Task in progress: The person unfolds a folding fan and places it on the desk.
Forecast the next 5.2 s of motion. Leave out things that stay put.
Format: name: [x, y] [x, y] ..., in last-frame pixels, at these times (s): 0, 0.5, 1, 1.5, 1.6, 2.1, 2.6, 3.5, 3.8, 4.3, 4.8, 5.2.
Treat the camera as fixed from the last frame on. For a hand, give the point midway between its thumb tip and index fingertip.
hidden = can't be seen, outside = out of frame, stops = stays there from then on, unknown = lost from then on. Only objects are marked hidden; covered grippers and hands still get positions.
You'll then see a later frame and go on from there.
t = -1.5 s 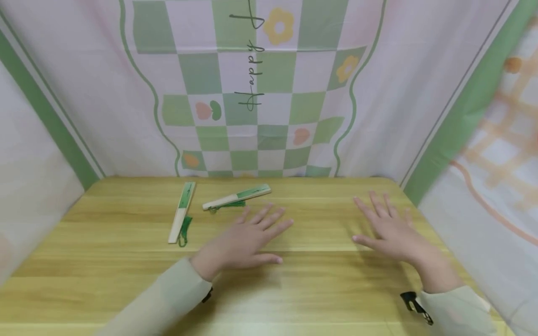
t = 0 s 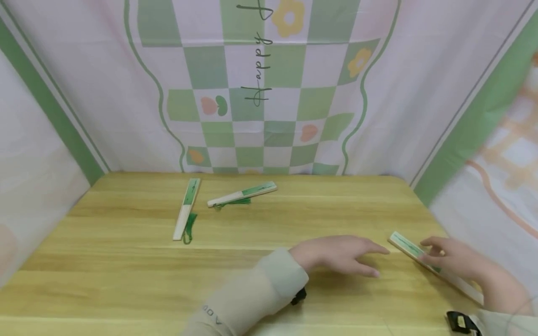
green bamboo folding fan: [433, 264] [429, 262] [423, 261] [417, 260] [412, 257] [381, 239] [366, 232] [338, 220] [325, 208] [298, 207] [282, 212] [276, 218]
left hand: [397, 263] [403, 258] [396, 252] [385, 244] [384, 242] [378, 232] [369, 230] [343, 215] [330, 203] [304, 200] [288, 207] [282, 213]

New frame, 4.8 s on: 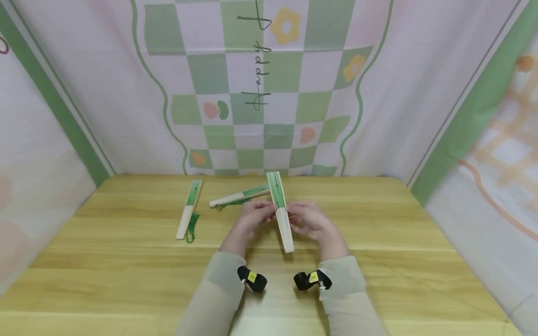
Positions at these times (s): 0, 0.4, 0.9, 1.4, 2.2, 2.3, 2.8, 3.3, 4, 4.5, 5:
green bamboo folding fan: [281, 211] [275, 217] [271, 220] [271, 217] [271, 207] [271, 206] [273, 204] [274, 200] [276, 198] stops
left hand: [288, 207] [281, 213] [278, 216] [278, 215] [274, 214] [274, 213] [273, 209] [269, 204] [266, 203] stops
right hand: [294, 209] [288, 216] [284, 217] [286, 214] [292, 210] [293, 209] [297, 207] [304, 203] [308, 202] [311, 201] [313, 201]

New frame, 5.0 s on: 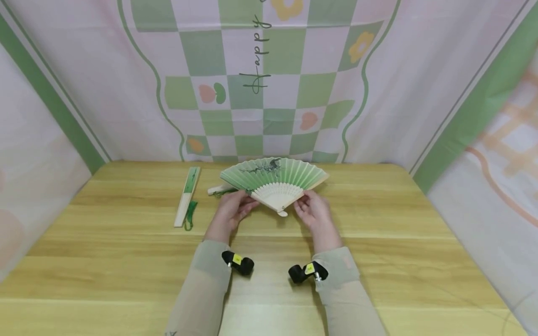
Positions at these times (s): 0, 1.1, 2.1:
right hand: [314, 190] [322, 191] [331, 192]

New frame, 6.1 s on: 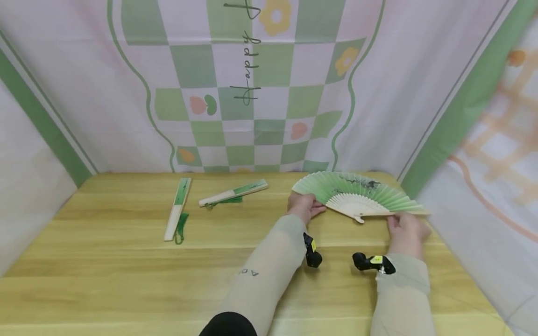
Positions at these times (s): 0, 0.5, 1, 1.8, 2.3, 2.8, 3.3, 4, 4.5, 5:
green bamboo folding fan with tassel: [234, 193] [234, 193] [234, 193] [234, 193] [234, 193] [234, 193] [235, 194] [236, 201] [239, 207] [248, 211]
left hand: [325, 197] [308, 197] [290, 184] [242, 178] [233, 174] [231, 179] [239, 189] [244, 197] [248, 204] [258, 209]

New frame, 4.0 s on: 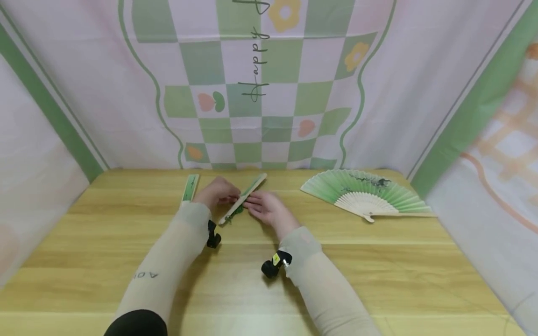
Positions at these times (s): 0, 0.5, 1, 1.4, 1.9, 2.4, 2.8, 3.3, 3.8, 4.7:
green bamboo folding fan with tassel: [243, 198] [246, 204] [255, 208] [263, 210] [268, 211] [271, 210] stops
left hand: [251, 194] [254, 201] [265, 206] [272, 208] [276, 209] [279, 209] stops
right hand: [260, 194] [259, 199] [266, 203] [277, 204] [283, 205] [286, 205] [291, 204] [289, 207] stops

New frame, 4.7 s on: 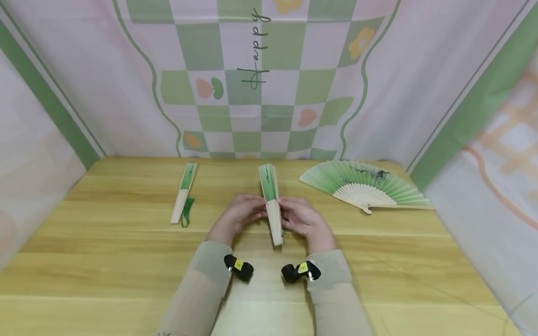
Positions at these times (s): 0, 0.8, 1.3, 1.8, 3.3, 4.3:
green bamboo folding fan with tassel: [272, 203] [272, 194] [272, 191] [272, 189] [276, 181] [279, 175]
left hand: [279, 202] [274, 198] [272, 196] [269, 194] [264, 191] [263, 190]
right hand: [286, 200] [292, 195] [295, 192] [300, 190] [316, 187] [321, 188]

